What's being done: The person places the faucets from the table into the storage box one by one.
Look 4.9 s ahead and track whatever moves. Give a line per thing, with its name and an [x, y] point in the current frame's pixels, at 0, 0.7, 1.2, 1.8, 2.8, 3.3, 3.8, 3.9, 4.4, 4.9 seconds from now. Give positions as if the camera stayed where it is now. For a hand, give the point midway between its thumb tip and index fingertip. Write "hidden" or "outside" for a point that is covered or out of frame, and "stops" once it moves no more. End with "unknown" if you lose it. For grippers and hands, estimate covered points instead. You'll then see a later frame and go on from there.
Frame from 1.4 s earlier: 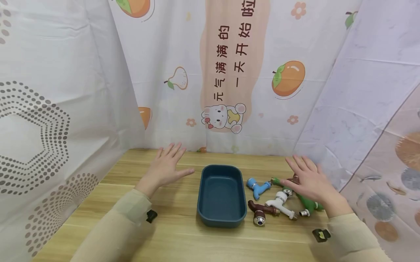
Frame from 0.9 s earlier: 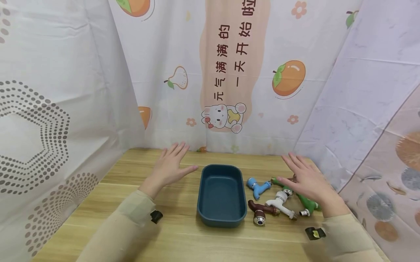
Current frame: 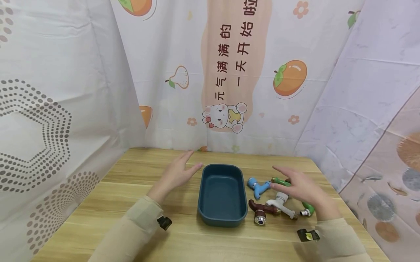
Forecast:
brown faucet with chrome cap: [261, 210] [261, 210] [261, 210] [261, 210] [261, 210] [259, 210] [259, 210] [258, 210] [259, 208] [262, 200]
left hand: [196, 158] [200, 164] [201, 168] [202, 176] [202, 183] stops
right hand: [272, 177] [265, 185] [263, 194] [261, 204] [261, 212] [259, 213] [258, 212] [258, 212] [258, 209] [263, 201]

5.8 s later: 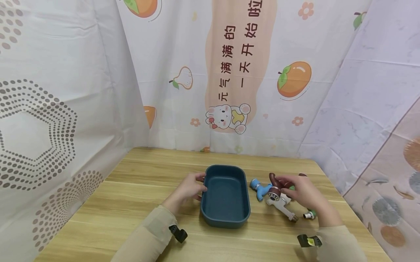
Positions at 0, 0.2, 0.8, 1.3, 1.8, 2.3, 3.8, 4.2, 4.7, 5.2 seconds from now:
brown faucet with chrome cap: [277, 185] [277, 184] [268, 183] [256, 177] [246, 172] [239, 170] [226, 180] [219, 187] stops
right hand: [278, 187] [279, 186] [269, 184] [257, 177] [247, 172] [239, 171] [226, 180] [227, 176] [229, 173] [234, 167]

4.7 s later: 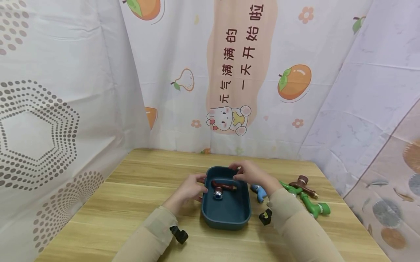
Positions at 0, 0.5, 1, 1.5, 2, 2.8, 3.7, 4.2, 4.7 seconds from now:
right hand: [230, 174] [235, 169] [243, 165] [251, 163] [259, 164] [277, 168] [296, 172] [305, 179] [313, 186]

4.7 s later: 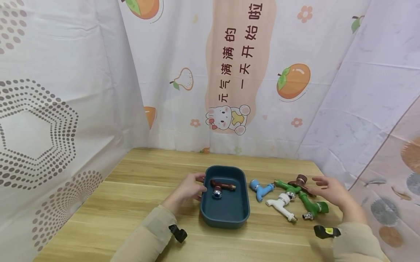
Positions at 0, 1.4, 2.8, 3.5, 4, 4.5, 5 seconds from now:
right hand: [312, 185] [317, 199] [319, 209] [319, 210] [319, 210] [320, 209] [320, 204]

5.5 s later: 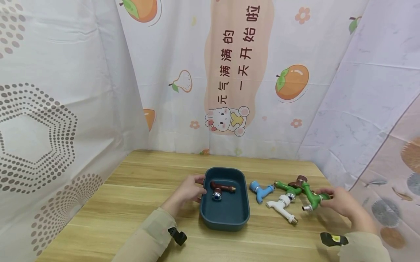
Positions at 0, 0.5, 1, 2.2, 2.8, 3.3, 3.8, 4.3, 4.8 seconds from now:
green faucet with chrome spout: [314, 198] [313, 193] [312, 192] [292, 190] [283, 185] [270, 181] [258, 176] [249, 174] [240, 174]
right hand: [320, 200] [321, 195] [319, 194] [297, 191] [290, 186] [275, 181] [263, 176] [253, 174] [244, 175]

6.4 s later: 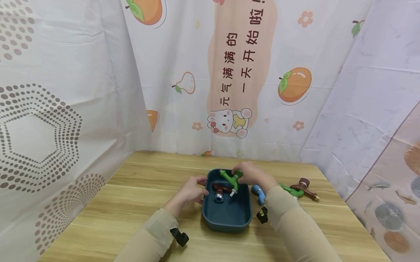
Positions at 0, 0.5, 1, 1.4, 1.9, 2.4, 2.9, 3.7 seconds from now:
right hand: [235, 180] [232, 181] [232, 178] [232, 178] [233, 174] [238, 168] [249, 163] [272, 162]

